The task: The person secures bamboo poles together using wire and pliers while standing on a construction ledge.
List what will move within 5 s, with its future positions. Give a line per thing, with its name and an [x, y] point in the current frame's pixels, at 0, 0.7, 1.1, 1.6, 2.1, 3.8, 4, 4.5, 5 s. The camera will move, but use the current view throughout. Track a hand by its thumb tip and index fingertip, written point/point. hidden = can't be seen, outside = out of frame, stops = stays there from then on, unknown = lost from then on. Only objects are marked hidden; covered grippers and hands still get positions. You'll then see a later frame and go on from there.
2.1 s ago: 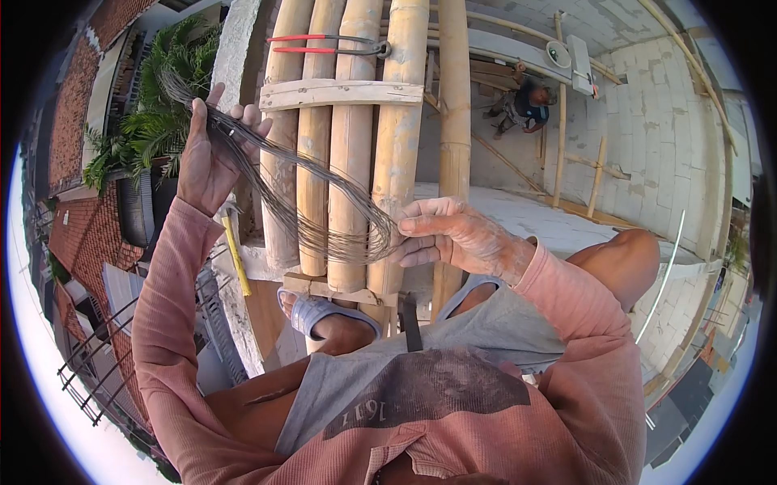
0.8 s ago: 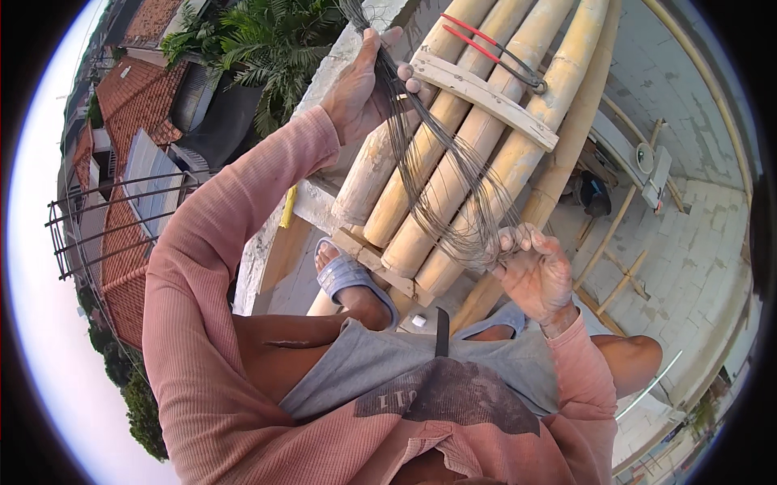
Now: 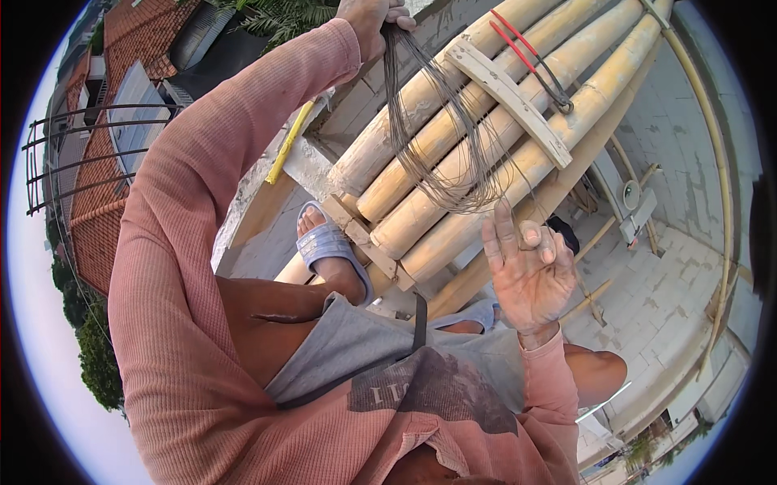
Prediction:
looped bundle of dark tie wire: [425, 115] [255, 127] [294, 92] [293, 96] [293, 147] hidden [297, 117] stops
single strand of tie wire: [529, 188] hidden hidden [619, 282] [642, 277] [673, 111] [705, 145] [589, 60] [564, 92]
left hand: outside [304, 25]/[296, 30] [291, 132]/[277, 97] [295, 127]/[286, 105] [298, 121]/[281, 107] [629, 51]/[630, 77] [664, 56]/[645, 63] outside outside
right hand: [565, 235]/[547, 250] [701, 279]/[688, 300] [702, 285]/[697, 271] [722, 371]/[714, 380] [706, 319]/[699, 291] [664, 267]/[651, 246] [684, 282]/[677, 255] [613, 274]/[593, 239] [618, 256]/[577, 224]

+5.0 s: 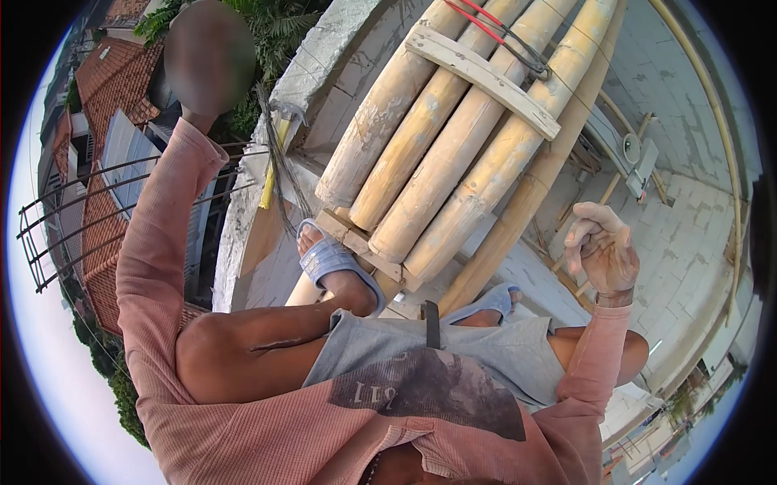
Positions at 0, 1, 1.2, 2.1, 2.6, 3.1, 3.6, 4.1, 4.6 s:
single strand of tie wire: [534, 61] hidden hidden hidden hidden [320, 68] [353, 25] [494, 148] [482, 202]
left hand: [211, 17]/[217, 6] [334, 143]/[330, 138] [342, 135]/[336, 135] [358, 147]/[367, 155] [365, 96]/[381, 106] [349, 74]/[355, 100] [367, 47]/[362, 66] [423, 133]/[428, 125] [474, 188]/[460, 188]
right hand: [626, 229]/[577, 200] [512, 189]/[498, 185] [475, 187]/[461, 182] [450, 192]/[440, 188] [462, 198]/[453, 194] [492, 258]/[494, 253] [511, 256]/[513, 245] [524, 247]/[530, 246] [496, 233]/[497, 231]

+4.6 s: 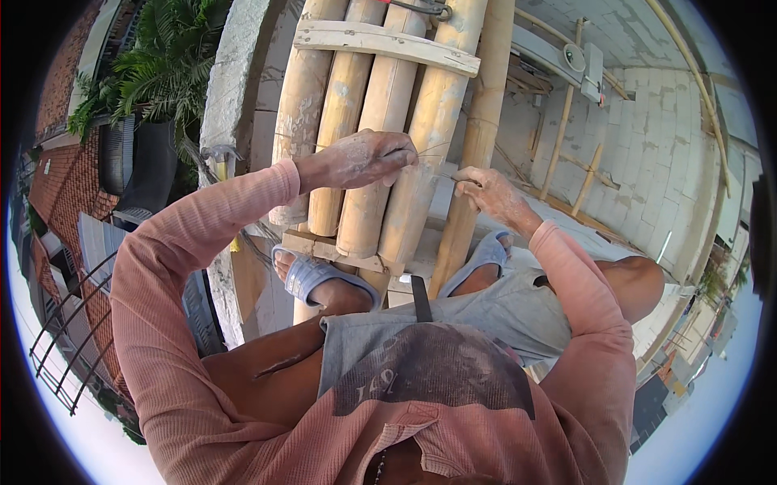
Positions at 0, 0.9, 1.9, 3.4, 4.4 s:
single strand of tie wire: [431, 164] [420, 160] [396, 157] [418, 146] [368, 157]
left hand: [413, 154]/[403, 159] [406, 160]/[397, 159] [305, 148]/[326, 118] [404, 149]/[402, 149] [445, 169]/[448, 162]
right hand: [459, 188]/[460, 186] [438, 171]/[438, 178] [486, 166]/[475, 168] [463, 165]/[452, 143] [469, 200]/[474, 195]

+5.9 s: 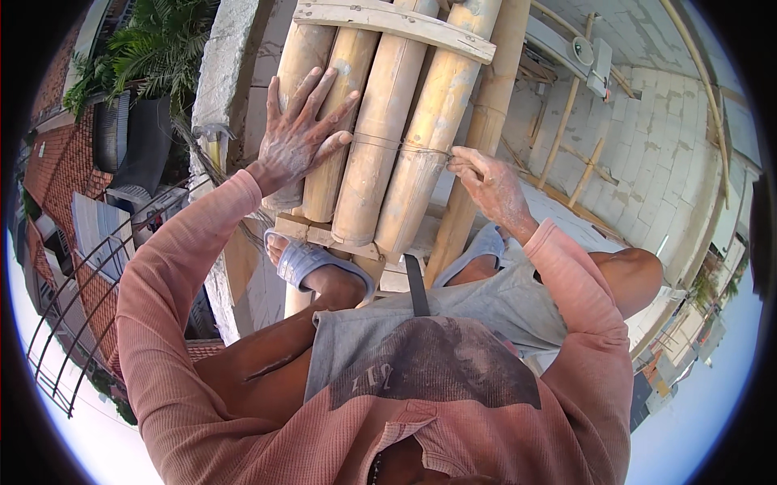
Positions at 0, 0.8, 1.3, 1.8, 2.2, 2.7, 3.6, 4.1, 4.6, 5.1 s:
red-handled pliers: hidden hidden outside outside [614, 103] [577, 176] [503, 206] [500, 197] [499, 201] [494, 203]
left hand: [346, 136]/[356, 95] [321, 149]/[354, 131] [338, 141]/[360, 119] [339, 145]/[360, 117] [333, 145]/[352, 115] unknown
right hand: [458, 166]/[456, 157] [464, 148]/[458, 169] outside outside [637, 135]/[632, 110] [632, 139]/[604, 132] [498, 199]/[485, 179] [491, 191]/[474, 167] [483, 215]/[481, 176] [494, 208]/[490, 207]

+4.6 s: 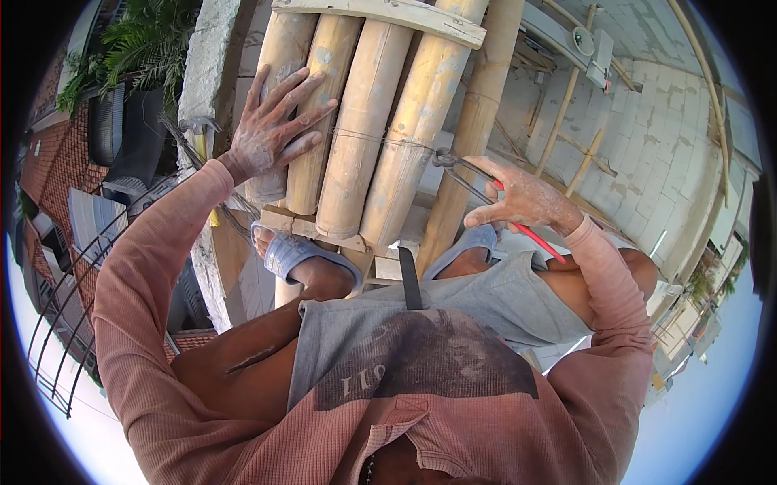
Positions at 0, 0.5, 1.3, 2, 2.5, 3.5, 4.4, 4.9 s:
red-handled pliers: [492, 194] [487, 195] [486, 205] [488, 202] [491, 206] [495, 178] [484, 206] [490, 221]
right hand: [474, 209]/[474, 167] [486, 202]/[482, 200] [484, 209]/[484, 213] [485, 218]/[492, 218] [497, 197]/[488, 226] [502, 195]/[512, 161] [487, 198]/[490, 224] [506, 230]/[486, 217]

